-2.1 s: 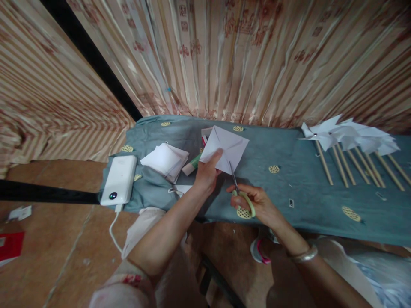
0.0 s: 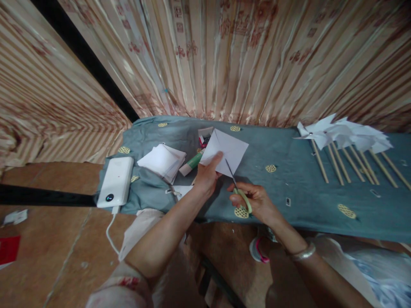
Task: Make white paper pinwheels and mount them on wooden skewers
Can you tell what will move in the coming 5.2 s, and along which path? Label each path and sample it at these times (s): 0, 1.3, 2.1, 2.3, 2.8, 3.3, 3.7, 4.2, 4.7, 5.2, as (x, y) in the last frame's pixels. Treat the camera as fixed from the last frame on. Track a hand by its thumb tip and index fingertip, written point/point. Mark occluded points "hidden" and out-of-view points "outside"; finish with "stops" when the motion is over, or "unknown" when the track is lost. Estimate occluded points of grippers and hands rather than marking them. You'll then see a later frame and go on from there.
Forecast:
white paper square with diagonal cuts: (224, 152) (244, 178) (243, 182) stops
green-handled scissors: (237, 188) (284, 182) (277, 177) (276, 179) (275, 177) (279, 177) stops
green and white glue tube: (191, 164) (191, 164) (191, 164) (200, 159) (195, 157) (260, 176) (283, 149) (276, 154) (277, 160) (259, 167)
small white glue cap: (184, 170) (184, 170) (184, 170) (189, 172) (205, 177) (229, 185) (216, 179) (195, 156) stops
left hand: (222, 153)/(221, 148) (245, 177)/(241, 173) (247, 196)/(248, 205) (205, 173)/(207, 167) (191, 166)/(191, 160) (247, 180)/(242, 174) (227, 168)/(218, 166) (202, 160)/(202, 153) (248, 201)/(249, 186) (247, 205)/(247, 187)
right hand: (227, 200)/(228, 194) (284, 191)/(292, 184) (281, 184)/(282, 182) (280, 178)/(284, 178) (271, 172)/(271, 171) (252, 167)/(239, 167) (270, 141)/(265, 151) (265, 155)/(267, 155) (266, 162)/(269, 171) (249, 178)/(257, 174)

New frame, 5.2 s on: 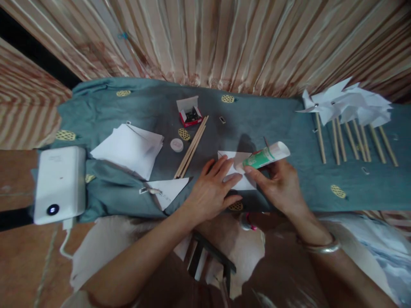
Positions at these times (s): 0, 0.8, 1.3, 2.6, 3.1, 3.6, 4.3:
green and white glue tube: (262, 158) (255, 160) (255, 160) (251, 166) (255, 167) (257, 164) (257, 160)
right hand: (245, 168)/(253, 161) (239, 169)/(249, 164) (237, 170)/(246, 165) (237, 176)/(242, 170) (240, 177)/(245, 174) (241, 175)/(247, 167) (240, 172)/(249, 166)

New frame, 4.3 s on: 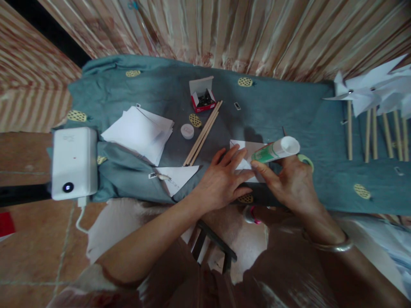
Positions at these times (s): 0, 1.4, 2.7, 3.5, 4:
green and white glue tube: (274, 151) (269, 150) (266, 156) (273, 157) (273, 153)

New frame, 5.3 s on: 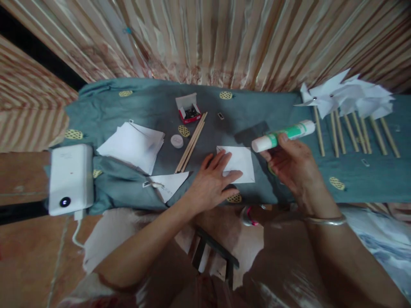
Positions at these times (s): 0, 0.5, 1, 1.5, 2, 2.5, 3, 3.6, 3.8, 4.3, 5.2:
green and white glue tube: (283, 136) (276, 131) (253, 138) (241, 140) (240, 142) (224, 148) (170, 141) (175, 145) stops
small white glue cap: (177, 141) (175, 141) (206, 148) (208, 151) (209, 152) (200, 156) (156, 153) (164, 158) stops
left hand: (237, 192)/(241, 175) (184, 142)/(177, 125) (209, 153)/(204, 142) (212, 159)/(208, 147) (213, 161)/(209, 148) (209, 161)/(209, 149) (165, 149)/(162, 143) (237, 185)/(237, 179) (235, 184)/(235, 182) (231, 188)/(231, 188) (231, 189)/(233, 186)
right hand: (274, 137)/(272, 140) (283, 123)/(268, 133) (259, 134)/(252, 136) (242, 139)/(242, 139) (238, 142)/(238, 142) (220, 147)/(220, 148) (247, 145)/(243, 143) (254, 173)/(240, 163) (256, 180)/(241, 166) (251, 187)/(248, 175) (243, 180)/(240, 182)

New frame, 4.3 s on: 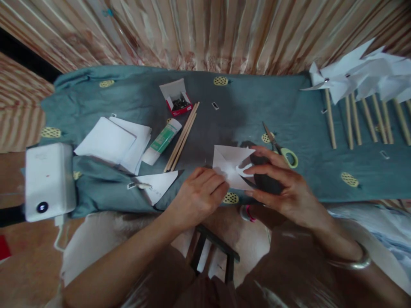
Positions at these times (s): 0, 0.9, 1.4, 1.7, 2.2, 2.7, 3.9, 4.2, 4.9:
white paper square with diagonal cuts: (232, 168) (226, 163) stops
right hand: (248, 187)/(245, 174) (239, 180)/(235, 182) (236, 175)/(234, 178) (234, 175)/(234, 177) (234, 175)/(235, 177) (233, 174)/(234, 177) (236, 180)/(236, 180) (235, 180)/(234, 179) (235, 182)/(225, 173)

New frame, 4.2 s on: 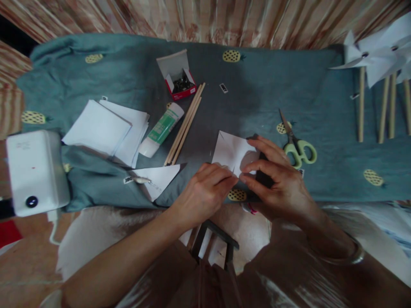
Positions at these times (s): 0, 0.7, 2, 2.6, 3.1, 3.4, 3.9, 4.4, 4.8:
left hand: (235, 186)/(237, 183) (235, 186)/(236, 185) (221, 171)/(228, 165) (239, 185)/(233, 184) (230, 188)/(230, 185) (231, 191)/(234, 186) (234, 194)/(242, 187) (234, 192)/(237, 187) (235, 192)/(238, 186)
right hand: (244, 176)/(243, 175) (244, 178)/(233, 168) (259, 171)/(246, 155) (263, 175)/(248, 161) (262, 184)/(252, 180) (254, 184)/(249, 184) (246, 175)/(242, 176) (242, 173)/(241, 175) (241, 171)/(240, 175)

